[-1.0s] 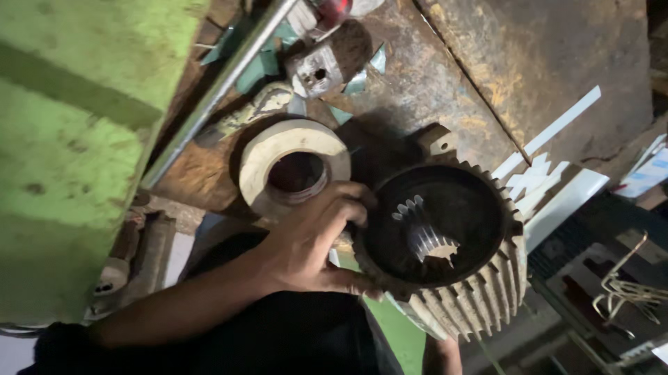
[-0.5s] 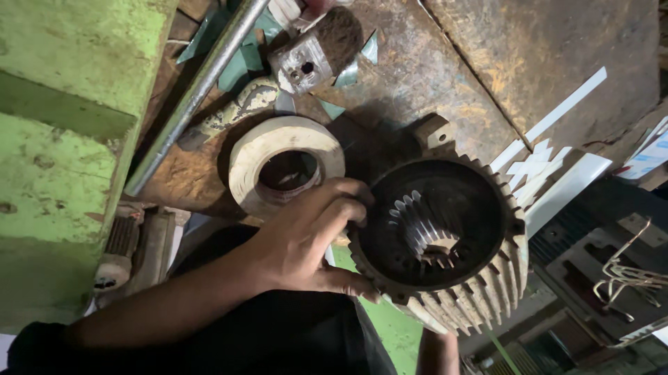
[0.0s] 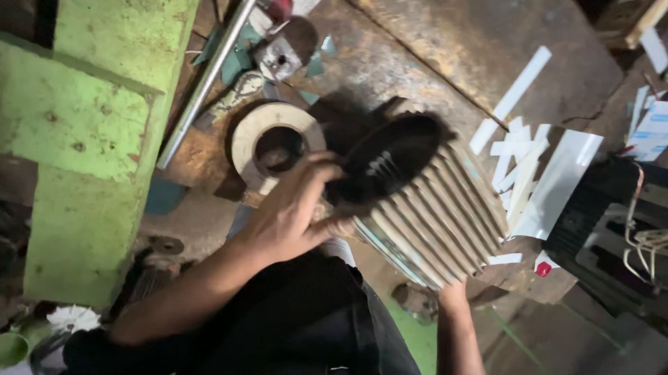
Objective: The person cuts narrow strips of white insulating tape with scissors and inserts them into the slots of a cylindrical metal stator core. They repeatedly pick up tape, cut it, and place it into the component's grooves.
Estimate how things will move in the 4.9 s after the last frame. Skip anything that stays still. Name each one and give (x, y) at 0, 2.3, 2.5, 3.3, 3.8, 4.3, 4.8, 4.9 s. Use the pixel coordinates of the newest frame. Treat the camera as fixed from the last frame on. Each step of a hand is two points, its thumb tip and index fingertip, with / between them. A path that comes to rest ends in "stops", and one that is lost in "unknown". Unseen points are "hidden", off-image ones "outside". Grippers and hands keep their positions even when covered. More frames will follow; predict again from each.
finned metal stator housing: (423, 198) (402, 156) (413, 170) (417, 179) (422, 193) (431, 197) (419, 189) (415, 184)
right hand: (429, 256)/(433, 239) (422, 184)/(431, 170) (417, 187)/(427, 173) (424, 192)/(427, 177) (420, 237)/(420, 224) (425, 244)/(426, 232) (419, 222)/(435, 206) (412, 216)/(428, 200)

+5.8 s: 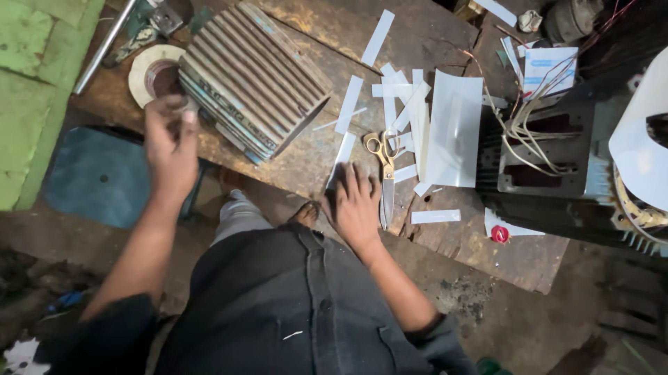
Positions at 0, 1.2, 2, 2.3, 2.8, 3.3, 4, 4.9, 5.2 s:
finned metal stator housing: (256, 81) (262, 101) (323, 48) outside (271, 76) (263, 83) stops
narrow white insulating strip: (342, 156) (255, 191) (330, 128) (350, 58) (258, 173) (321, 200) (321, 214) (327, 199) (317, 200)
left hand: (191, 116)/(177, 102) (222, 119)/(191, 68) (293, 23)/(261, 3) outside (262, 38)/outside (322, 207)/(321, 187) (320, 204)/(327, 193) (312, 216)/(317, 193) (289, 206)/(291, 179)
right hand: (324, 197)/(341, 176) (281, 177)/(288, 170) (373, 116)/(357, 114) (392, 39)/(377, 42) (303, 140)/(294, 139) (340, 193)/(344, 192) (339, 211)/(348, 211) (350, 200)/(353, 195) (349, 208)/(356, 195)

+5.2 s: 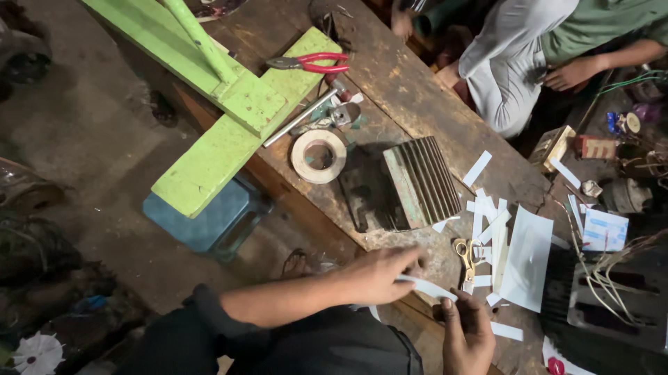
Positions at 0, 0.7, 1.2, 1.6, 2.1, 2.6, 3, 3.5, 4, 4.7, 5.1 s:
gold-handled scissors: (469, 271) (469, 271) (469, 271) (479, 276) (450, 298) (453, 294) (453, 296) (475, 312) (449, 294) (463, 280) (473, 278)
narrow white insulating strip: (427, 288) (424, 299) (437, 305) (435, 238) (418, 252) (416, 253) (429, 273) (457, 283) (423, 246) (417, 243) (449, 267)
left hand: (415, 287)/(423, 266) (418, 296)/(423, 292) (435, 303)/(435, 295) (451, 269)/(455, 266) (422, 284)/(437, 268) (423, 286)/(432, 275) (432, 307)/(440, 310) (463, 283)/(461, 275) (428, 278)/(442, 264) (432, 277)/(444, 275) (447, 259)/(448, 252)
right hand: (445, 302)/(450, 292) (433, 306)/(442, 313) (437, 316)/(443, 313) (460, 276)/(486, 268) (437, 280)/(446, 277) (443, 277)/(447, 272) (439, 280)/(431, 283) (456, 289)/(461, 286) (439, 273)/(449, 273) (455, 267)/(466, 263) (438, 277)/(464, 266)

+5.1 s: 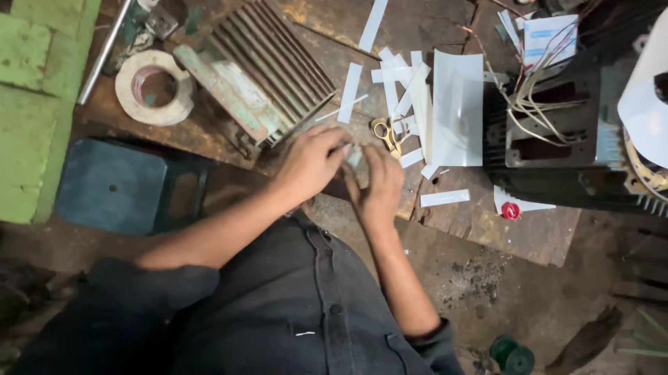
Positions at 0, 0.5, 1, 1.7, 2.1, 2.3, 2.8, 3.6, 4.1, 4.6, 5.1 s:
finned metal stator housing: (256, 75) (256, 75) (256, 75) (256, 75) (256, 75) (256, 75) (263, 82) (297, 120) (299, 117) (255, 76) (255, 76)
narrow white insulating strip: (353, 156) (306, 130) (306, 128) (305, 125) hidden hidden hidden hidden hidden hidden hidden
narrow white insulating strip: (350, 93) (350, 93) (350, 93) (350, 93) (350, 93) (350, 93) (350, 93) (350, 93) (350, 93) (350, 93) (321, 160)
left hand: (345, 149)/(346, 139) (274, 180)/(270, 169) (259, 196)/(254, 185) (247, 189)/(242, 179) (221, 151)/(212, 142) (197, 113)/(174, 80) (223, 104)/(214, 67) (255, 77)/(262, 66) (278, 89)/(275, 93) (168, 85)/(174, 95) (328, 197)/(326, 180)
right hand: (349, 171)/(368, 148) (304, 136)/(311, 123) (297, 119)/(305, 108) (300, 132)/(308, 124) (298, 128)/(305, 120) (296, 128)/(304, 113) (324, 141)/(321, 133) (352, 213)/(350, 209) (346, 189)/(342, 182) (355, 148)/(362, 136) (341, 198)/(337, 186)

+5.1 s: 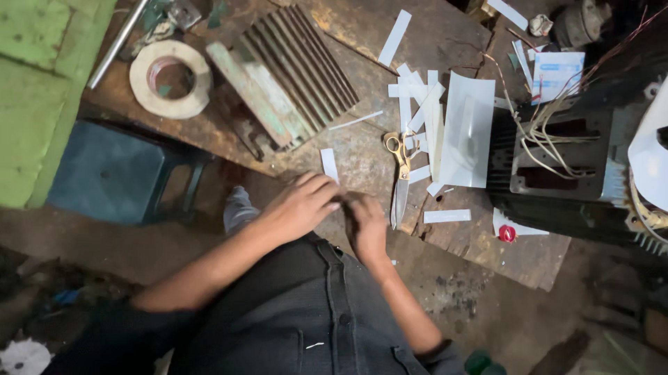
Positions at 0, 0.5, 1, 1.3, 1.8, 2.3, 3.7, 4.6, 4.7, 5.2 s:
gold-handled scissors: (403, 172) (403, 172) (403, 172) (403, 172) (403, 172) (403, 172) (403, 172) (387, 194) (393, 197) (391, 201)
narrow white insulating strip: (330, 168) (349, 203) (357, 192) (361, 192) (352, 197) (357, 199) (367, 209) (352, 153) stops
left hand: (338, 207)/(338, 189) (344, 210)/(350, 202) (357, 207)/(359, 195) (353, 199)/(348, 187) (337, 211)/(342, 184) (340, 202)/(340, 194) (361, 209)/(360, 200) (354, 188)/(369, 167) stops
right hand: (348, 208)/(345, 195) (361, 231)/(365, 223) (369, 208)/(370, 203) (365, 206)/(368, 199) (357, 206)/(357, 197) (358, 214)/(362, 208) (368, 219)/(369, 214) (373, 180)/(380, 169) (383, 176)/(385, 164) (379, 179)/(377, 169)

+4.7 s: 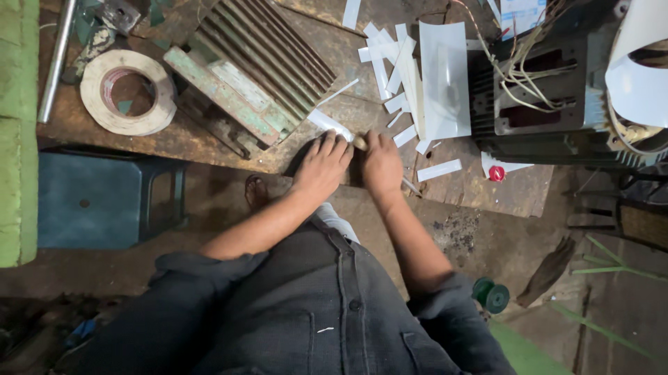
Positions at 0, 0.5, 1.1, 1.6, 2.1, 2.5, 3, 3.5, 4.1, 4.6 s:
gold-handled scissors: (382, 161) (380, 166) (389, 165) (400, 170) (373, 161) (380, 166) (383, 137) (381, 143) stops
narrow white insulating strip: (331, 126) (329, 126) (360, 168) (371, 147) (321, 135) (321, 134) (313, 140) (305, 146) hidden hidden
left hand: (343, 161)/(352, 138) (344, 159)/(350, 140) (358, 212)/(363, 207) (359, 144)/(363, 136) (338, 168)/(345, 147) (338, 169)/(343, 155) (344, 136)/(352, 125) (287, 154)/(284, 143) (250, 189)/(246, 179) (238, 188)/(233, 178)
right hand: (367, 143)/(367, 130) (365, 147)/(361, 137) (368, 148)/(366, 147) (375, 160)/(384, 149) (356, 148)/(363, 142) (362, 151)/(360, 140) (372, 144)/(390, 123) (303, 156)/(310, 139) (280, 112)/(287, 101) (284, 119)/(291, 115)

